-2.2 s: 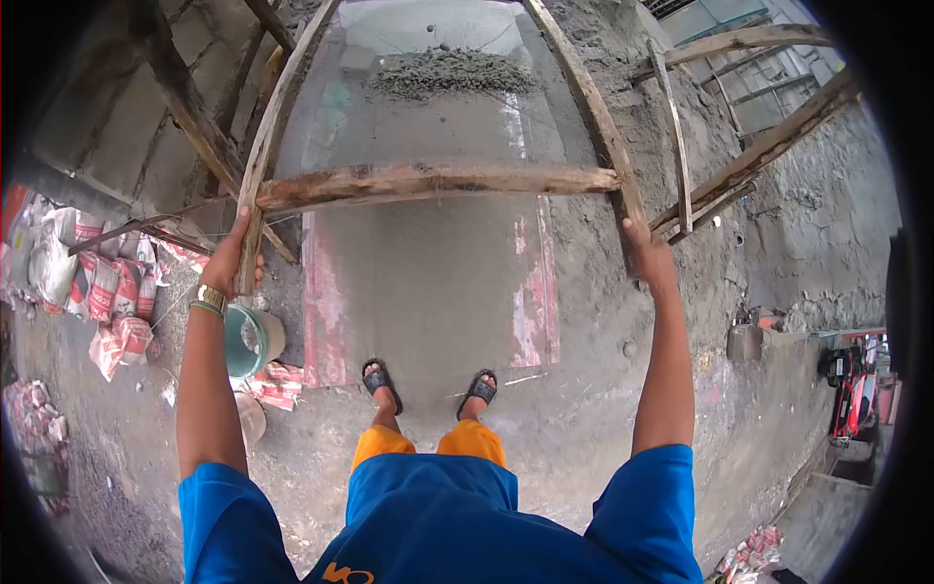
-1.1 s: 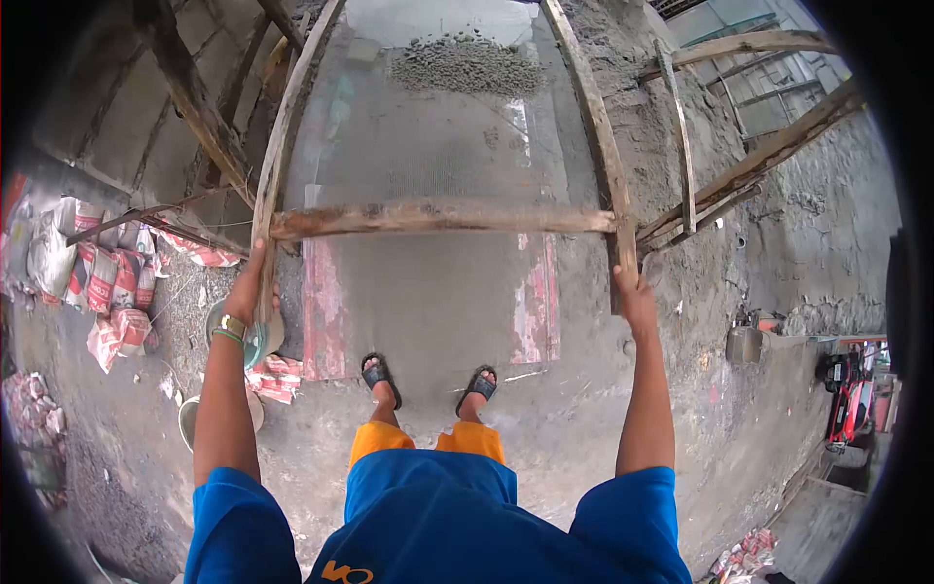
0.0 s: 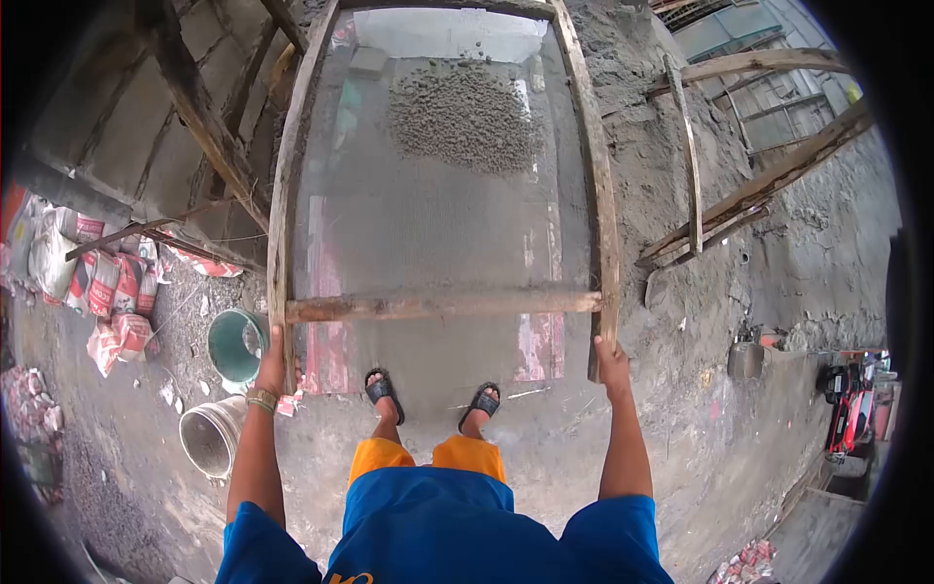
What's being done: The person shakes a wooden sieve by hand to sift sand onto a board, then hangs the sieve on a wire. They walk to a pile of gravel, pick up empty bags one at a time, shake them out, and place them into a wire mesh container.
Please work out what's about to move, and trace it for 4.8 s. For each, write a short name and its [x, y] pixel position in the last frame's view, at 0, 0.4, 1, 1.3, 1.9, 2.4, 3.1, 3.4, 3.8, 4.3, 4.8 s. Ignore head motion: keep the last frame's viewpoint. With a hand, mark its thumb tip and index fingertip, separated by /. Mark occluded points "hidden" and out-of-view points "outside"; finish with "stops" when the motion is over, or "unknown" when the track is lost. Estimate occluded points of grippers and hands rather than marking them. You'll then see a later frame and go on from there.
wooden-framed mesh sieve: [445, 146] [436, 217] [439, 132] [439, 234] [467, 184] [479, 170] [483, 113] [484, 154] [466, 5] outside outside
left hand: [274, 322]/[294, 350] [288, 425]/[305, 437] [264, 283]/[283, 314] [283, 437]/[301, 446] [303, 372]/[322, 390] [304, 363]/[324, 386] [291, 305]/[311, 338] [300, 366]/[329, 390] unknown
right hand: [598, 334]/[601, 337] [566, 422]/[570, 419] [604, 305]/[613, 313] [562, 439]/[565, 434] [598, 372]/[599, 372] [614, 349]/[612, 354] [634, 291]/[636, 303] [625, 340]/[624, 346] unknown

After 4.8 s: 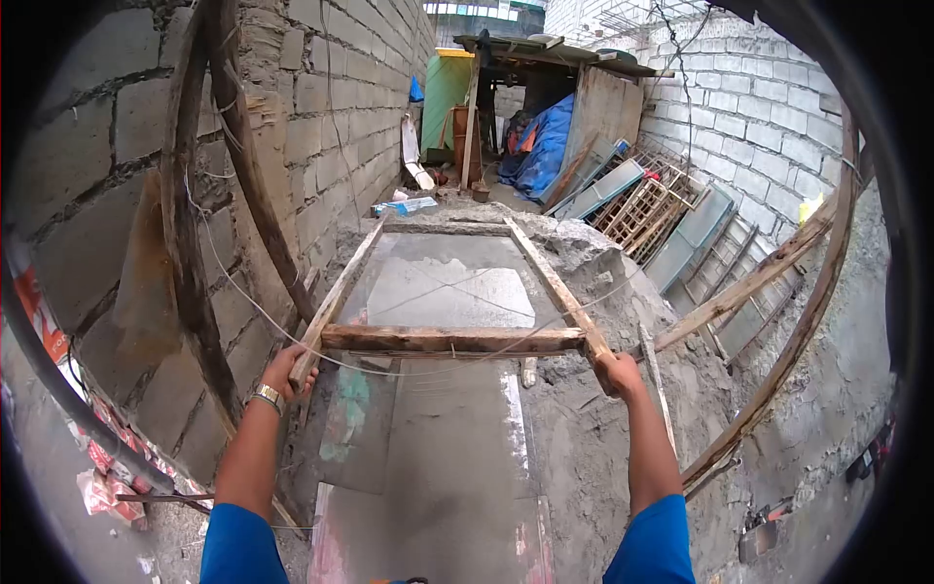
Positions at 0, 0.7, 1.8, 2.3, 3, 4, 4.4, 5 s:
wooden-framed mesh sieve: [450, 277] [470, 407] [444, 428] [455, 415] [486, 411] [561, 388] [547, 362] [502, 372]
thin hanging wire with hook: [430, 371] [430, 371] [323, 285] [177, 132] outside [588, 448] [582, 401] [557, 371]
left hand: [303, 340]/[313, 358] [351, 570]/[363, 581] [311, 576]/[322, 581] [316, 564]/[326, 569] [320, 531]/[327, 528] [372, 460]/[375, 444] [336, 392]/[343, 372] [256, 391]/[264, 376]
right hand: [600, 357]/[607, 364] [620, 550]/[625, 547] [314, 276]/[295, 274] [129, 134]/[136, 140] outside [547, 512]/[538, 508] [598, 476]/[599, 474] [558, 347]/[568, 332]

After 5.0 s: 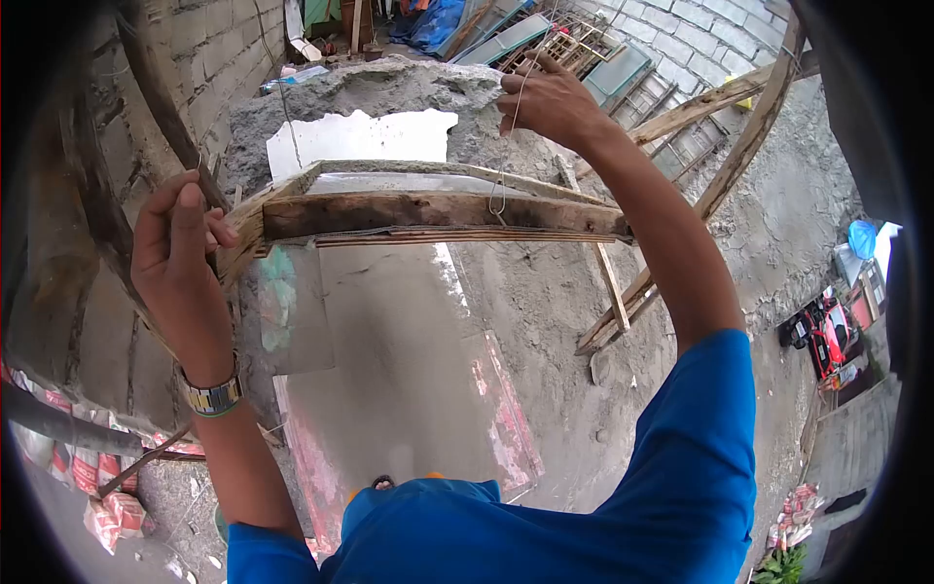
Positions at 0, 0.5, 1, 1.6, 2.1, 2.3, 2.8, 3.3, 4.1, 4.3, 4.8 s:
wooden-framed mesh sieve: [430, 193] [414, 196] [398, 202] [432, 207] [401, 216] [385, 220] stops
thin hanging wire with hook: [508, 146] [488, 147] [504, 169] hidden hidden hidden hidden hidden hidden hidden hidden
left hand: [189, 185]/[197, 169] [162, 224]/[168, 210] [165, 256]/[171, 231] [185, 341]/[154, 255] unknown
right hand: [507, 120]/[514, 106] [438, 138]/[403, 94] [540, 297]/[569, 264] [526, 529]/[524, 516] unknown

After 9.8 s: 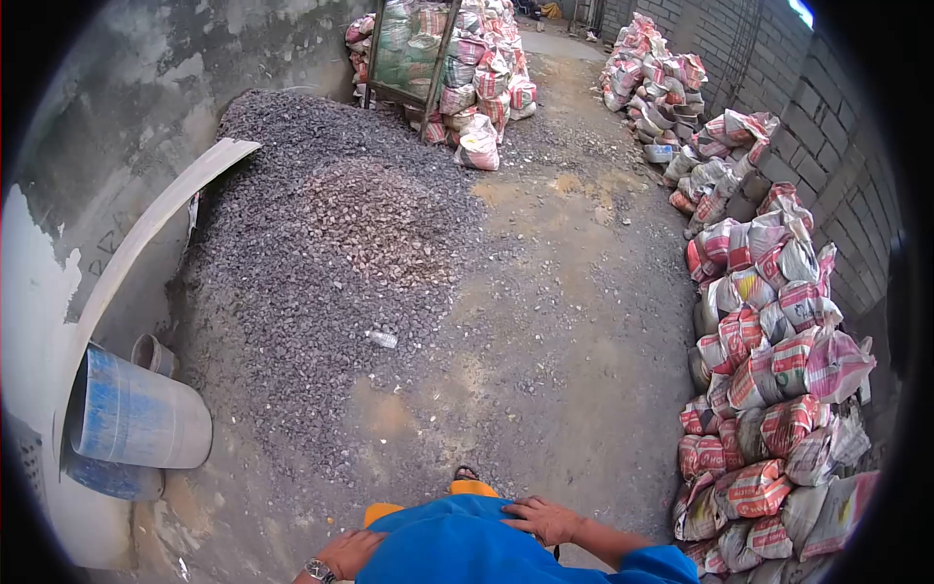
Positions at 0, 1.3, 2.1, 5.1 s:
left hand: [377, 558]/[384, 535] [494, 225]/[503, 222] [522, 135]/[527, 135] [553, 82]/[551, 84]
right hand: [527, 534]/[498, 519] [594, 253]/[577, 233] [581, 168]/[581, 171] [590, 81]/[591, 84]

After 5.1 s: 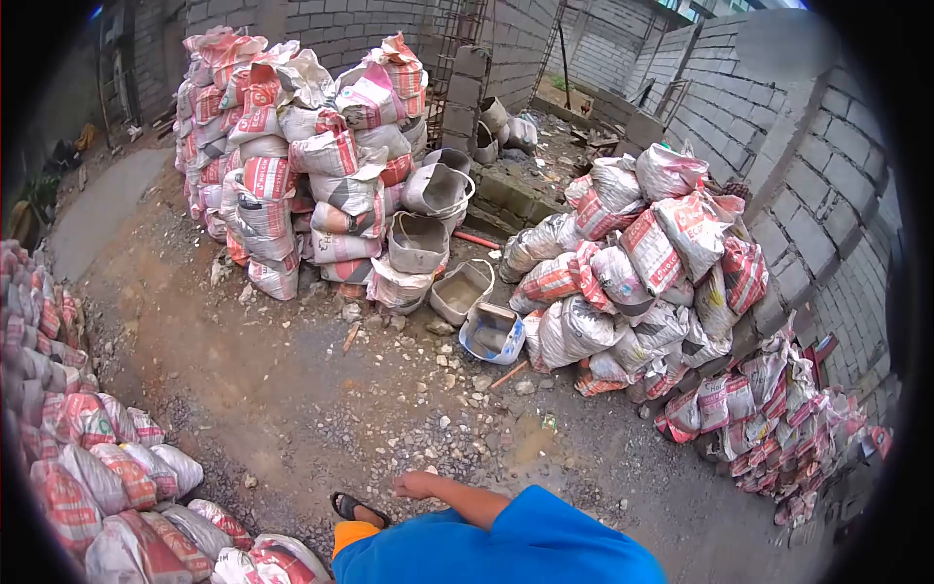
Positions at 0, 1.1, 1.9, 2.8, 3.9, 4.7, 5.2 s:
left hand: [337, 576]/[336, 577] [296, 552]/[303, 553] [206, 500]/[198, 492] [204, 485]/[188, 472] [223, 488]/[189, 474] [274, 499]/[236, 519] [323, 521]/[295, 554]
right hand: [394, 491]/[399, 488] [228, 426]/[231, 424] [236, 366]/[233, 362] [204, 356]/[187, 369] [188, 377]/[184, 390] [195, 413]/[193, 434] [220, 459]/[225, 485]

